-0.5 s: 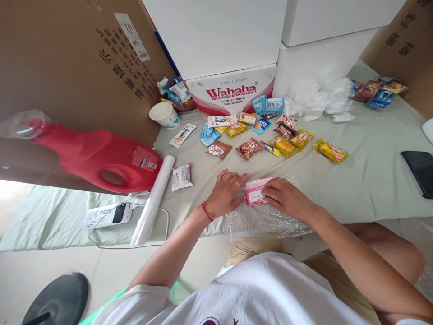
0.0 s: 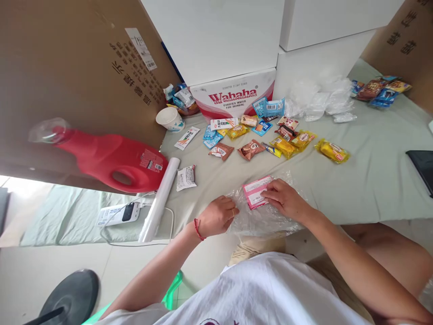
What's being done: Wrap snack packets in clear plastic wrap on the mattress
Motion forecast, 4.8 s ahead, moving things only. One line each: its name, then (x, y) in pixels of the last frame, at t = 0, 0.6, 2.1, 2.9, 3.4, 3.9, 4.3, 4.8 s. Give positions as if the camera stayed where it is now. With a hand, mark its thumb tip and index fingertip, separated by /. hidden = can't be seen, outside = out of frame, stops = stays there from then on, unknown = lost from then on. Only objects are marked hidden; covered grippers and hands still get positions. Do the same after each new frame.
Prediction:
pink snack packet: (258, 192) (262, 191) (252, 190) (258, 189) (252, 189) (264, 190) (270, 179) (278, 179)
clear plastic wrap sheet: (262, 206) (268, 203) (249, 190) (256, 189) (260, 189) (265, 190) (271, 180) (278, 179)
left hand: (235, 214)/(238, 217) (253, 207)/(259, 200) (222, 186)/(220, 179) (232, 188)/(229, 191) (249, 177)/(251, 182) (259, 188)/(248, 184) (267, 187)/(270, 187) (266, 190)/(261, 182)
right hand: (266, 197)/(260, 198) (274, 224)/(266, 215) (256, 181)/(256, 181) (270, 169)/(264, 168) (257, 183)/(249, 178) (283, 187)/(280, 187) (277, 186)/(272, 179) (285, 181)/(280, 176)

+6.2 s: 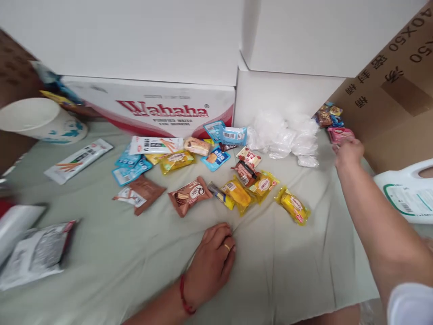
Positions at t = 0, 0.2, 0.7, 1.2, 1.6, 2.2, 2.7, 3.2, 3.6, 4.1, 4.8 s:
yellow cake packet: (293, 206) (293, 206) (277, 211) (238, 176) (244, 181) stops
brown and white snack packet: (139, 194) (139, 194) (139, 197) (206, 167) stops
brown chocolate snack packet: (189, 195) (189, 195) (189, 195) (194, 200) (206, 190) stops
yellow cake packet: (239, 194) (239, 194) (239, 194) (211, 171) (227, 170) stops
yellow cake packet: (263, 186) (263, 186) (263, 186) (235, 162) (253, 166) stops
silver-white snack packet: (39, 254) (39, 254) (39, 254) (39, 254) (111, 200) (177, 173) stops
white packet with orange sticks: (79, 160) (79, 160) (79, 160) (79, 160) (79, 160) (57, 171) (175, 155) (169, 183) (156, 194) stops
left hand: (231, 247)/(239, 248) (230, 248)/(236, 251) (153, 209)/(128, 196) (145, 203)/(138, 184) (144, 202)/(127, 189) (105, 152)/(104, 149) (181, 160)/(180, 156) (161, 159)/(169, 159) (93, 131)/(99, 121) (109, 111)/(110, 113) unknown
right hand: (338, 132)/(329, 136) (289, 190)/(290, 191) (286, 208)/(302, 196) (252, 165)/(254, 157) (266, 205)/(266, 196) (269, 205)/(266, 204) (268, 205)/(265, 207) (269, 206)/(266, 208) (266, 207)/(266, 210) stops

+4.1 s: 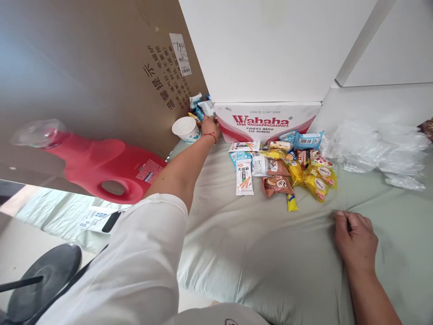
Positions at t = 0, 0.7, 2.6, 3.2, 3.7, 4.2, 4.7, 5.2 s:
translucent pink plastic bowl: (206, 117) hidden (366, 164) outside outside outside outside outside
bunch of assorted snack packets: (202, 107) hidden (290, 174) stops
white paper cup with blue print: (186, 130) (186, 130) (186, 130) (186, 130) (186, 130) (186, 130) (186, 130) (191, 152)
right hand: (338, 215)/(336, 221) (338, 215)/(336, 222) outside/(418, 249) outside outside outside (345, 239)/(338, 226) (356, 235)/(346, 231)

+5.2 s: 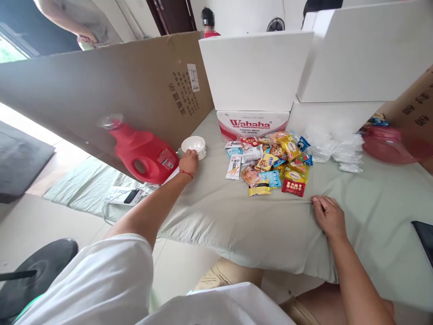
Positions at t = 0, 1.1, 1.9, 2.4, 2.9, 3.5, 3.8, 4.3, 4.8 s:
white paper cup with blue print: (194, 148) (341, 120) (318, 93) (249, 166) (297, 205) (383, 143) stops
wad of crumpled plastic wrap: (194, 145) hidden (334, 170) (334, 170) (334, 170) (334, 170) (334, 170) (332, 169) (317, 169)
left hand: (199, 154)/(199, 156) (322, 120)/(317, 125) (317, 108)/(314, 113) (291, 158)/(287, 169) (310, 204)/(319, 214) (321, 217)/(325, 220) (315, 205)/(326, 209) (276, 190)/(277, 189) (278, 189)/(282, 184)
right hand: (313, 200)/(309, 200) (317, 198)/(310, 202) (317, 198)/(313, 204) (320, 198)/(314, 203) (319, 235)/(311, 223) (403, 154)/(395, 157) (338, 228)/(334, 229) (334, 166)/(334, 162) (316, 171)/(323, 175)

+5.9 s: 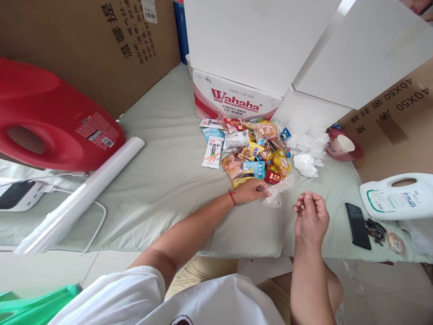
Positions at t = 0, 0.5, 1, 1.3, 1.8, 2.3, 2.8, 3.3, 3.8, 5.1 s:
clear plastic wrap sheet: (277, 191) (269, 191) (280, 195) (279, 198) (274, 206) (279, 200) (275, 205) (253, 217) (284, 199) (265, 210)
left hand: (276, 197)/(266, 195) (274, 185)/(262, 189) (277, 189)/(273, 190) (275, 199)/(270, 188) (279, 200)/(274, 193) (270, 181)/(263, 182) (265, 188)/(257, 189) (220, 210)/(216, 195) (236, 205)/(231, 225) (225, 186)/(220, 189)
right hand: (303, 193)/(302, 193) (277, 195)/(275, 193) (297, 206)/(296, 207) (303, 203)/(303, 204) (293, 204)/(294, 204) (310, 201)/(306, 201) (301, 205)/(304, 201) (285, 203)/(286, 197) (287, 211)/(288, 209) (284, 245)/(287, 238)

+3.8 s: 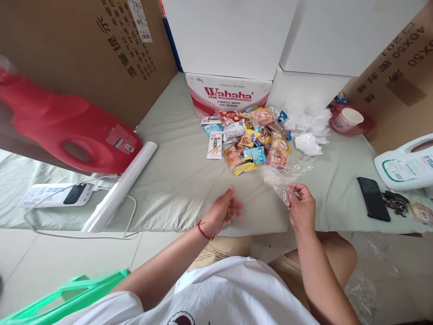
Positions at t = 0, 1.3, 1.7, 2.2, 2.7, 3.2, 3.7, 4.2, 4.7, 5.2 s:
clear plastic wrap sheet: (284, 177) (266, 189) (271, 194) (268, 188) (263, 205) (274, 207) (263, 204) (260, 205) (252, 199) (262, 204)
left hand: (236, 185)/(236, 204) (228, 172)/(223, 175) (235, 175)/(229, 178) (231, 177)/(224, 180) (214, 191)/(210, 190) (268, 201)/(265, 202) (230, 191)/(230, 180) (225, 187)/(223, 185) (218, 197)/(214, 187) (227, 205)/(231, 205)
right hand: (287, 187)/(289, 187) (288, 219)/(293, 215) (303, 214)/(304, 206) (268, 203)/(262, 199) (250, 228)/(238, 218) (249, 231)/(241, 223) (283, 235)/(274, 232) (288, 251)/(283, 246) (260, 193)/(259, 180) (222, 205)/(220, 190)

